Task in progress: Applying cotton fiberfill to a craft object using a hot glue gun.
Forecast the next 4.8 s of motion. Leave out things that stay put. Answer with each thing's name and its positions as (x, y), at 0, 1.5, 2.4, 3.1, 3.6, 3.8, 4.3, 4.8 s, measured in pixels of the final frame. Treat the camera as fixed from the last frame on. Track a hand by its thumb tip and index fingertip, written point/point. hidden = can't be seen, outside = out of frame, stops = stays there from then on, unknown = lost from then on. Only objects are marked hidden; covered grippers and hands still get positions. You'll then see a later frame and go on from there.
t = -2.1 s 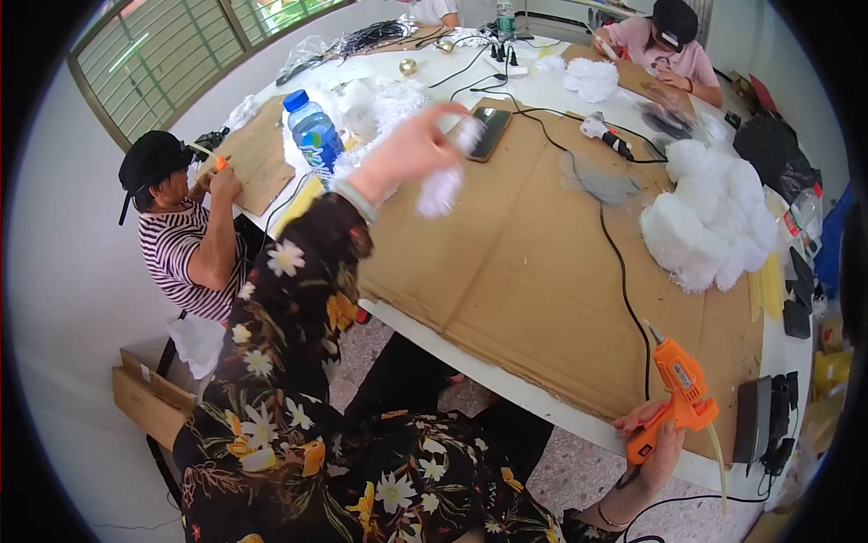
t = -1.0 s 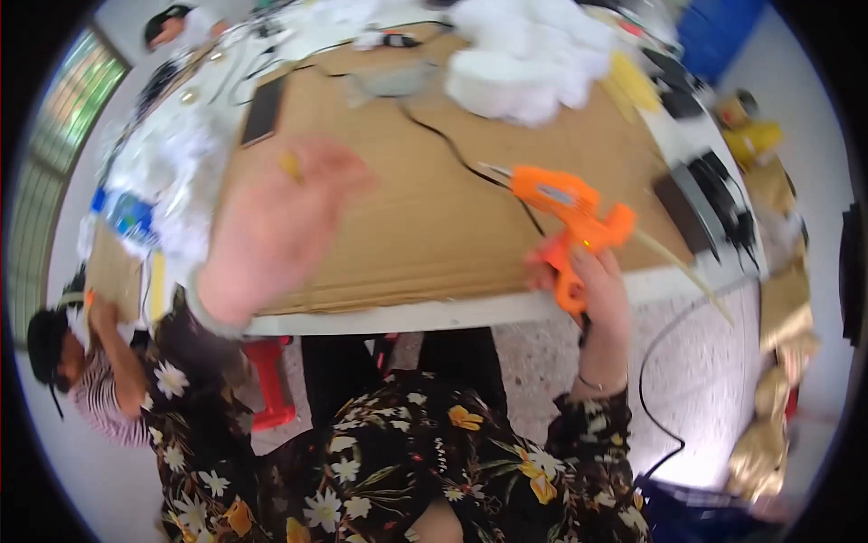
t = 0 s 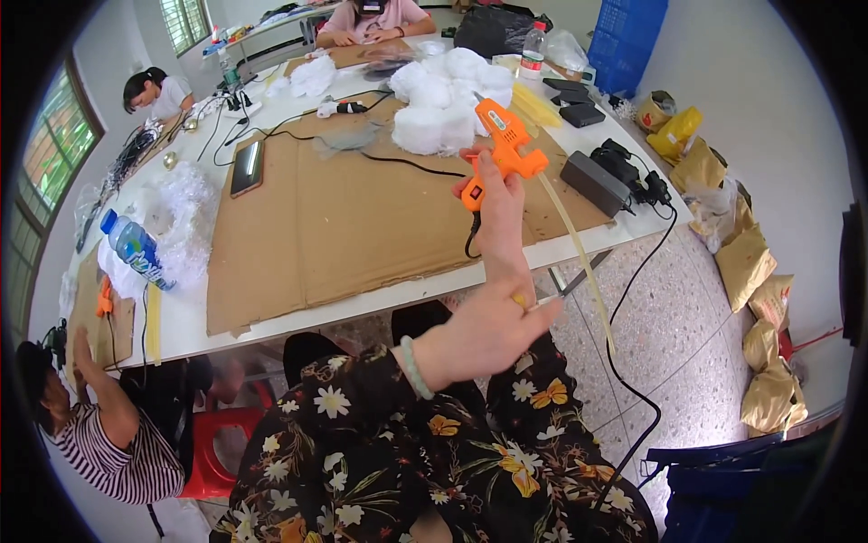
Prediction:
orange hot glue gun: (505, 144) (484, 149) (549, 192) (545, 193) (542, 191) (543, 191) (545, 110) (491, 97)
left hand: (533, 325)/(547, 300) (515, 305)/(531, 291) (414, 120)/(413, 112) (421, 109)/(417, 106) (449, 113)/(445, 112) (441, 112)/(441, 115) (420, 96)/(415, 95) (427, 101)/(424, 103)
right hand: (488, 152)/(477, 148) (462, 164)/(458, 162) (537, 207)/(523, 200) (535, 211)/(519, 204) (532, 212)/(517, 205) (533, 213)/(518, 205) (538, 120)/(518, 118) (486, 97)/(480, 102)

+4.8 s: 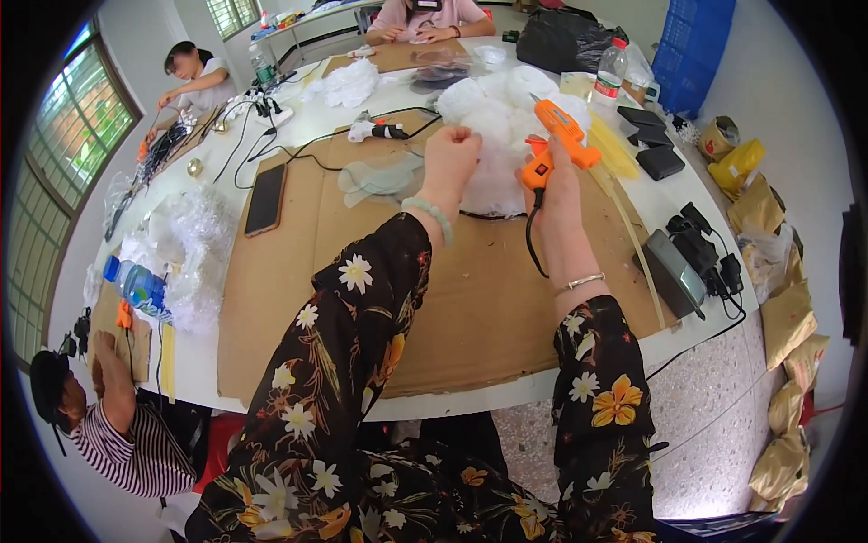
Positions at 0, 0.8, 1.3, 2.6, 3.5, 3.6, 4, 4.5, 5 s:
orange hot glue gun: (559, 137) (555, 139) (579, 201) (557, 281) (610, 289) (617, 284) (626, 287) (616, 289) (612, 290)
white fluffy fabric piece: (488, 156) (265, 171) (346, 331) stops
left hand: (477, 134)/(474, 134) (228, 135)/(230, 132) (302, 277)/(303, 251) (335, 339)/(333, 325) (423, 499)/(431, 484) (448, 536)/(464, 518) (244, 539)/outside (387, 192)/(380, 189) (336, 186)/(352, 168)
right hand: (553, 138)/(544, 140) (547, 139)/(541, 137) (569, 234)/(536, 220) (548, 313)/(522, 297) (576, 314)/(552, 286) (592, 312)/(567, 283) (617, 295)/(593, 272) (614, 310)/(590, 290) (611, 317)/(584, 296)

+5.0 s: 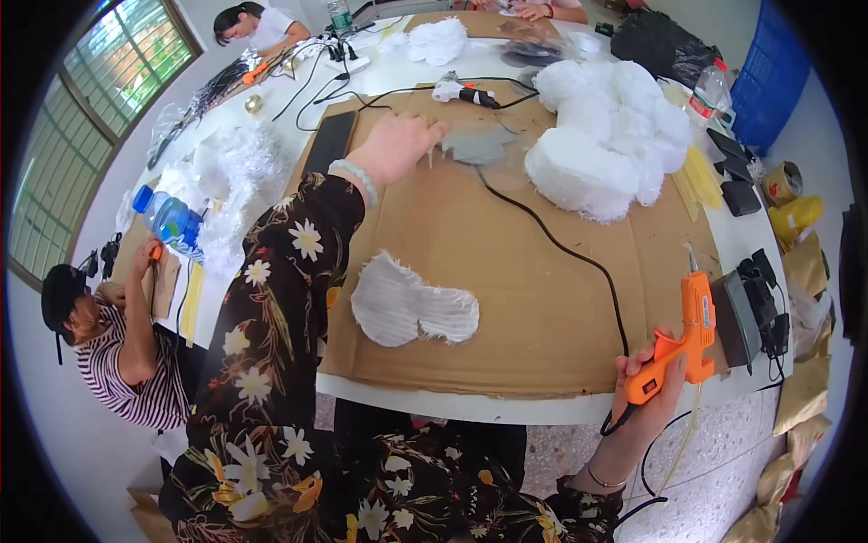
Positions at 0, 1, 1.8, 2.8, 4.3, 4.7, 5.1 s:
white fluffy fabric piece: (412, 304) (412, 304) (412, 304) (412, 304) (412, 304) (432, 295) (436, 298)
clear plastic cutout: hidden (445, 160) (450, 151) (412, 304) (423, 300) (429, 296) (434, 299)
left hand: (424, 143)/(445, 129) (423, 145)/(418, 135) (440, 126)/(439, 123) (379, 331)/(404, 313) (390, 328)/(417, 310) (402, 313)/(421, 302) (406, 318)/(419, 300)

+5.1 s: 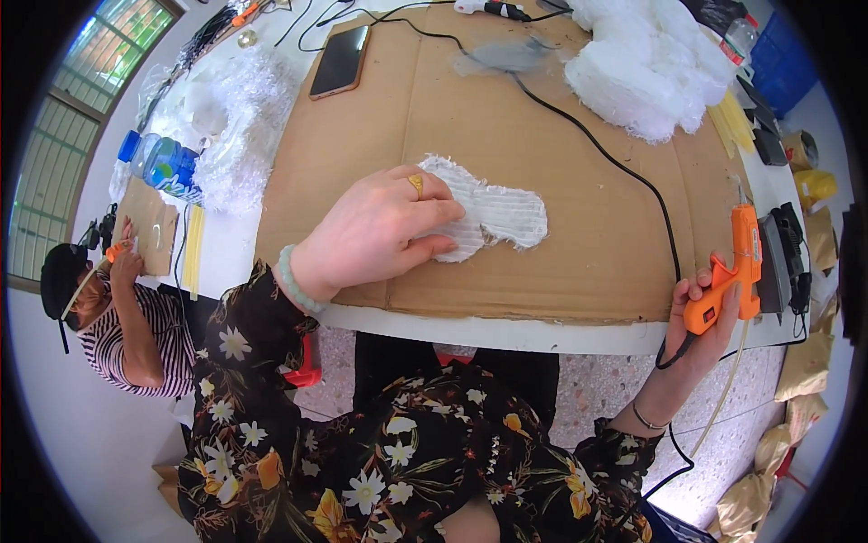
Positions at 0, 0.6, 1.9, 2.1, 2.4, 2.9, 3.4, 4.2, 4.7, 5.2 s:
orange hot glue gun: (743, 263) (744, 262) (657, 186) (628, 156) (596, 154) (599, 155) (599, 158) (611, 152) (589, 150) (580, 151)
clear plastic cutout: (472, 212) (447, 214) (455, 201) (455, 198) (454, 195) (452, 188) (451, 182) (451, 188) (459, 203) (451, 199)
left hand: (439, 236)/(455, 214) (416, 225)/(412, 224) (432, 202)/(448, 184) (473, 210)/(485, 199) (517, 226)/(506, 214) (499, 230)/(491, 225) (495, 238)/(502, 221) (504, 247)/(511, 230) (391, 157)/(411, 143) (417, 171)/(408, 153)
right hand: (738, 285)/(718, 252) (737, 285)/(719, 252) (618, 238)/(628, 185) (593, 212)/(593, 169) (566, 201)/(562, 171) (566, 197)/(565, 175) (568, 197)/(566, 180) (584, 200)/(580, 178) (558, 197)/(555, 175) (549, 200)/(550, 177)

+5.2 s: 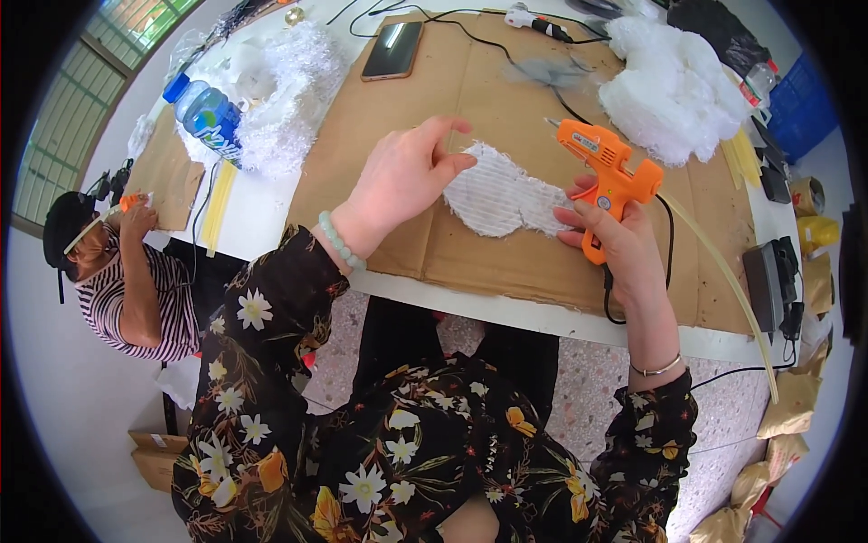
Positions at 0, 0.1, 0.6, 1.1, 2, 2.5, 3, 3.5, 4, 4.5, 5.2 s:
orange hot glue gun: (610, 162) (610, 161) (606, 161) (604, 162) (603, 161) (607, 161) (656, 192) (591, 194) (565, 177) (552, 181) (543, 182)
left hand: (464, 158)/(458, 141) (474, 158)/(464, 140) (471, 153)/(474, 136) (470, 171)/(479, 168) (457, 168)/(467, 163) (495, 156)/(503, 136) (491, 247)/(501, 219) (487, 292)/(507, 242) (489, 288)/(506, 237) (490, 288)/(505, 238) (488, 289)/(494, 241)
right hand: (581, 199)/(580, 182) (580, 199)/(581, 182) (578, 200)/(578, 185) (577, 199)/(576, 185) (576, 200)/(576, 185) (580, 201)/(579, 183) (629, 257)/(626, 208) (583, 250)/(580, 217) (560, 228)/(561, 203) (552, 232)/(549, 211) (550, 230)/(548, 218)

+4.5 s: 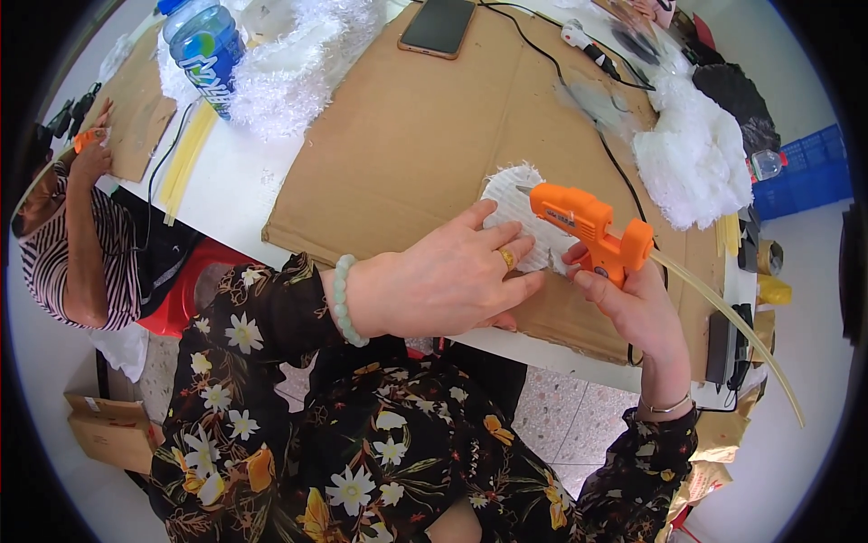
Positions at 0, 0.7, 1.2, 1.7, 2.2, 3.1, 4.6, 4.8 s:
orange hot glue gun: (590, 228) (581, 226) (585, 222) (607, 220) (583, 222) (576, 228) (583, 217) (602, 221)
left hand: (509, 320)/(535, 273) (507, 320)/(521, 273) stops
right hand: (580, 278)/(576, 253) (578, 275)/(575, 260) (578, 269)/(580, 258) (591, 269)/(595, 248) (578, 271)/(580, 254) (571, 276)/(575, 264) (581, 262)/(588, 254) (595, 268)/(602, 255)

